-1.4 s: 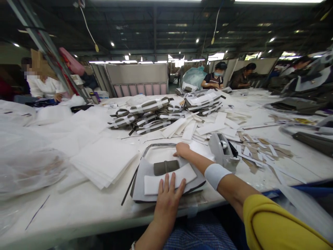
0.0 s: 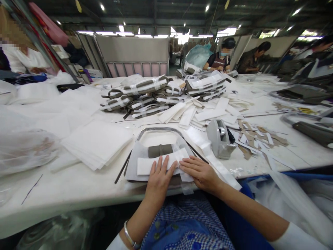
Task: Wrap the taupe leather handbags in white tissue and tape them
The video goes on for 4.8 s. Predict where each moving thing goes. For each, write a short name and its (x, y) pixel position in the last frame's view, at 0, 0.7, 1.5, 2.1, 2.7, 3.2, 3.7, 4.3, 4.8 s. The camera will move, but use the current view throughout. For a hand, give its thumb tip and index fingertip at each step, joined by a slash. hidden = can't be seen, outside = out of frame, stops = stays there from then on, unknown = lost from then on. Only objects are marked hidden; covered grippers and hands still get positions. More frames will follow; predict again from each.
white tissue strip: (185, 174) (185, 159) (186, 167) (185, 173) (186, 173) (183, 179) (190, 202) (185, 168) (185, 166)
left hand: (167, 173)/(176, 162) (178, 181)/(187, 166) (179, 182)/(187, 167) (179, 184)/(186, 166) (182, 174)/(186, 166) (181, 175)/(186, 167) (179, 175)/(186, 167) (179, 174)/(182, 170) (178, 174)/(184, 167)
right hand: (191, 172)/(179, 167) (186, 158)/(181, 158) (187, 165)/(181, 161) (194, 177)/(189, 177) (197, 185)/(190, 183) (193, 191)/(185, 190) (199, 202)/(190, 202) (182, 162)/(184, 163) (180, 159)/(182, 159)

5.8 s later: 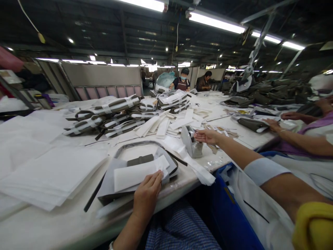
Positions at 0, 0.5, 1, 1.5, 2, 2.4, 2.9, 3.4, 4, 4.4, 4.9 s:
taupe leather handbag: (139, 171) (139, 172) (139, 171) (140, 171) (137, 174) (138, 173) (139, 173) (140, 171) (139, 170) (144, 166) (143, 164)
folded white foam pad: (141, 174) (141, 174) (141, 174) (141, 174) (141, 174) (141, 174) (141, 174) (141, 174) (140, 172) (147, 167) (146, 164)
white tissue strip: (163, 171) (163, 169) (163, 168) (161, 171) (164, 176) (167, 169) (161, 171) (161, 171) (158, 165) (165, 160) (162, 156)
piece of clear tape: (195, 135) (202, 158) (204, 156) (163, 167) (158, 172) (159, 170) (160, 168) (161, 168) hidden hidden hidden
right hand: (196, 131)/(195, 134) (202, 152)/(203, 154) (206, 158)/(203, 158) (168, 175)/(170, 171) (162, 173)/(163, 171) (162, 173)/(164, 170) (156, 162)/(155, 156) (154, 164)/(149, 151) (157, 173)/(151, 167) (173, 167)/(163, 164) (158, 185)/(159, 181)

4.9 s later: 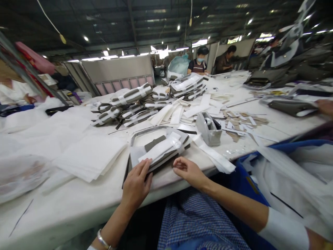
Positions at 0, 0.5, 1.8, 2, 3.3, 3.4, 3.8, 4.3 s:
taupe leather handbag: (158, 151) (153, 149) (149, 140) (152, 147) (162, 161) (162, 161) (165, 158) (164, 157)
folded white foam pad: (161, 150) (155, 147) (146, 135) (153, 145) (158, 162) stops
white tissue strip: hidden (210, 153) (167, 187) (164, 180) (151, 145) (150, 145) (145, 159) (152, 175)
left hand: (150, 173)/(150, 159) (149, 170)/(146, 159) (143, 161)/(139, 151) (149, 167)/(149, 157) (158, 185)/(162, 177) (157, 185)/(162, 177) (158, 185)/(161, 176) (157, 186)/(153, 178)
right hand: (174, 169)/(175, 166) (209, 152)/(205, 148) (150, 164)/(147, 158) (162, 168)/(159, 167) (138, 141)/(143, 140) (137, 138)/(141, 137) (142, 155)/(140, 155) (161, 179)/(152, 180)

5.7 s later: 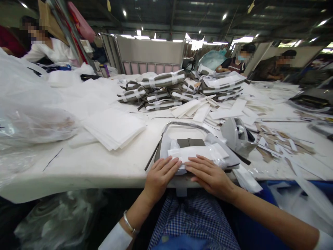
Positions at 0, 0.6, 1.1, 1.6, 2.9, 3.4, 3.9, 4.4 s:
white tissue strip: (181, 174) (183, 178) (186, 183) (180, 161) stops
piece of clear tape: hidden hidden hidden hidden (241, 134) (260, 139) (252, 156) (246, 160)
left hand: (174, 172)/(181, 163) (175, 171)/(183, 162) (175, 170)/(184, 161) (175, 171)/(179, 165) (171, 167)/(182, 157) stops
right hand: (193, 178)/(185, 169) (186, 191)/(180, 189) (193, 190)/(184, 190) (178, 152)/(179, 154) (244, 130)/(242, 134) (270, 133)/(265, 135) (252, 154)/(253, 154) (252, 164)/(246, 163)

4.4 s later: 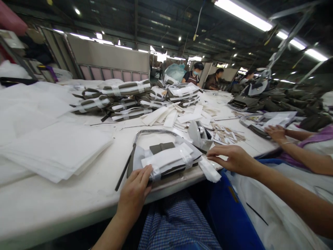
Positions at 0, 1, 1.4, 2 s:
piece of clear tape: (207, 156) (152, 165) (152, 162) (152, 166)
right hand: (211, 159)/(208, 159) (153, 166)/(150, 163) (148, 158)/(148, 152) (149, 165)/(141, 144)

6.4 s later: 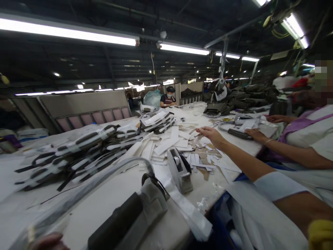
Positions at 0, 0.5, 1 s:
small brown cardboard piece: hidden (150, 213) (121, 228)
right hand: (199, 129)/(197, 132) (148, 197)/(148, 199) (119, 247)/(129, 210)

